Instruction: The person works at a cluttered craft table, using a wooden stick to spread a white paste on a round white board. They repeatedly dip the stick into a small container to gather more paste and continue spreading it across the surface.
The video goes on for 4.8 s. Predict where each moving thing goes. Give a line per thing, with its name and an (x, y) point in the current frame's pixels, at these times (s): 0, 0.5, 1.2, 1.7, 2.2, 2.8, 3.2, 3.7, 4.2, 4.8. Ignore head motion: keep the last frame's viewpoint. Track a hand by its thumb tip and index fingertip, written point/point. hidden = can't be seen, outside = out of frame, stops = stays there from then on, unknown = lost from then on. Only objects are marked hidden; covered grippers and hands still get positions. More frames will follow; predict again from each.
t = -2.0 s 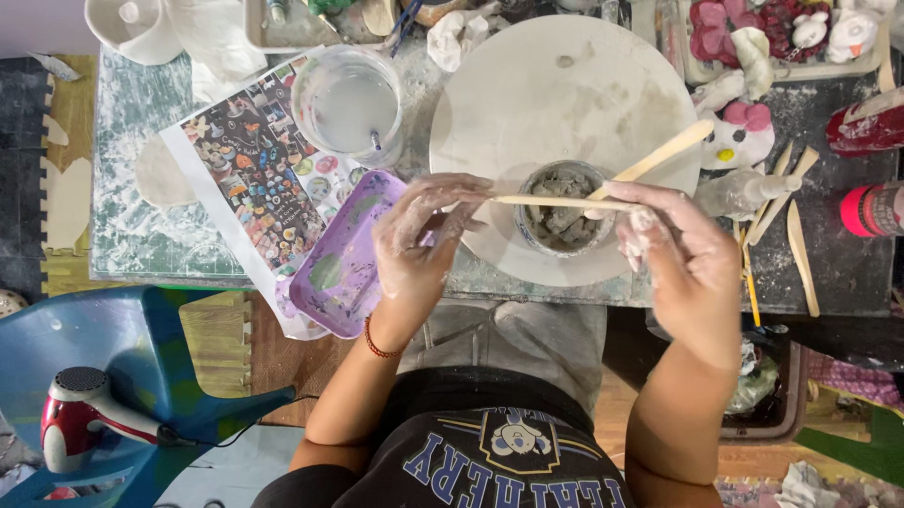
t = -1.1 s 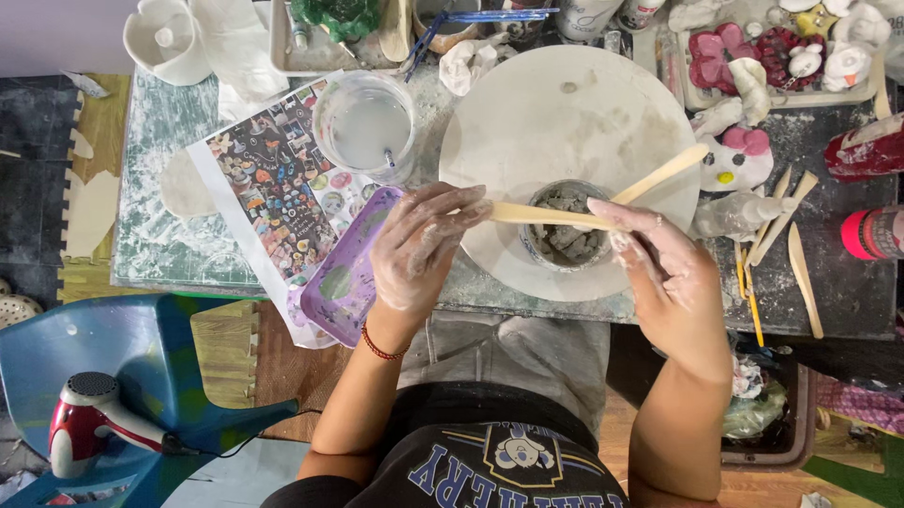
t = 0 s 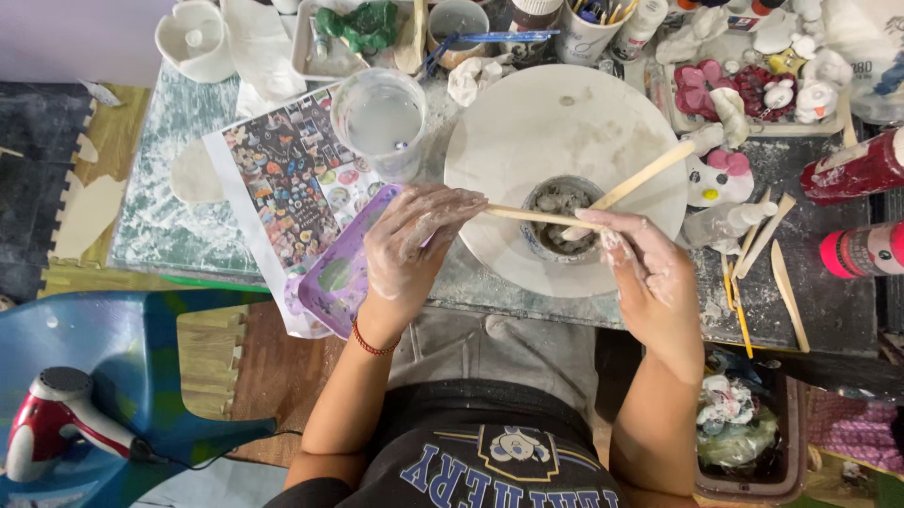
flat wooden sculpting tool: (547, 217) (578, 221) (583, 219) (581, 227) (587, 234) (573, 196) (587, 216) (595, 203) (604, 204) (585, 205)
left hand: (467, 219)/(477, 200) (495, 232)/(514, 213) (501, 228)/(518, 207) (509, 231)/(520, 211) (507, 247)/(522, 221) (498, 217)/(500, 195) (518, 222)/(523, 198) (545, 211)/(555, 182) (539, 221)/(535, 197) (527, 216)/(506, 195)
right hand: (607, 237)/(590, 214) (604, 231)/(614, 220) (611, 231)/(617, 220) (615, 241)/(611, 231) (595, 243)/(616, 238) (629, 250)/(633, 235) (593, 227)/(625, 206) (606, 220)/(624, 204) (588, 218)/(615, 206) (590, 214)/(595, 196)

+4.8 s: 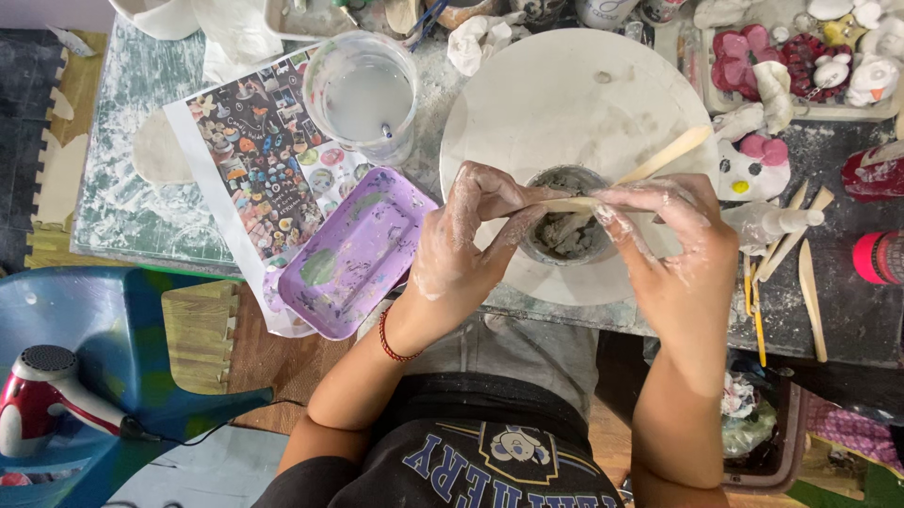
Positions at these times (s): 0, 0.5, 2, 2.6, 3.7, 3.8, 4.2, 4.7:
flat wooden sculpting tool: (600, 206) (597, 205) (607, 225) (603, 218) (603, 215) (602, 213) (605, 219) (609, 227)
left hand: (533, 216)/(510, 193) (529, 209)/(495, 190) (538, 240)/(532, 226) (544, 235)/(536, 172) (535, 221)/(552, 187) (532, 217)/(550, 182) (537, 221)/(555, 187) (537, 225)/(559, 200)
right hand: (605, 215)/(612, 194) (608, 224)/(613, 194) (597, 241)/(611, 225) (595, 230)/(612, 223) (593, 220)/(609, 209) (605, 231)/(614, 214) (569, 221)/(607, 214) (587, 235)/(607, 219)

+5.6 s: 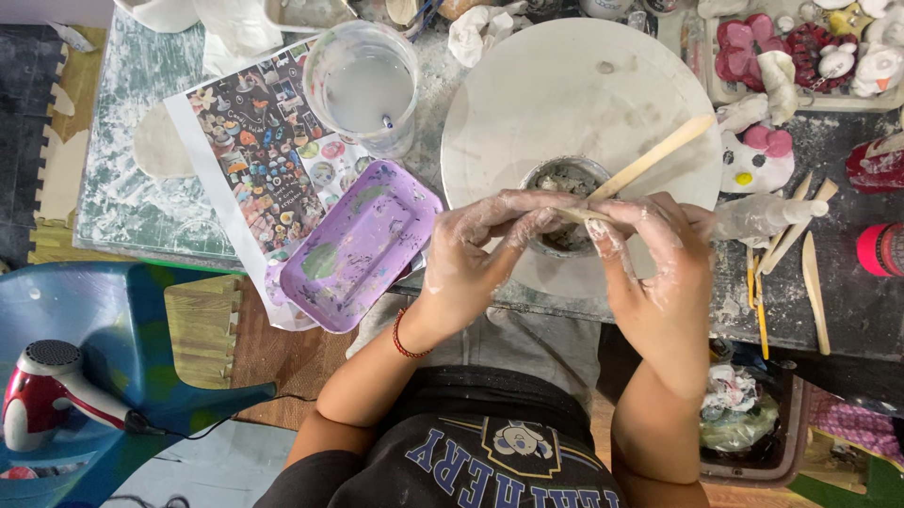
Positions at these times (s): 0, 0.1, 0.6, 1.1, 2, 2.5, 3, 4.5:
flat wooden sculpting tool: (616, 222) (615, 223) (608, 222) (618, 221) (629, 204) (623, 218) (627, 240) (629, 223)
left hand: (543, 222)/(563, 198) (549, 224)/(566, 205) (551, 231)/(555, 197) (550, 235)/(566, 212) (545, 224)/(573, 186) (549, 223)/(511, 145) (556, 225)/(515, 141) (548, 236)/(573, 203)
right hand: (595, 225)/(604, 212) (589, 229)/(604, 216) (607, 230)/(602, 204) (601, 244)/(605, 211) (600, 212)/(617, 191) (590, 224)/(608, 200) (589, 225)/(614, 213) (624, 233)/(635, 216)

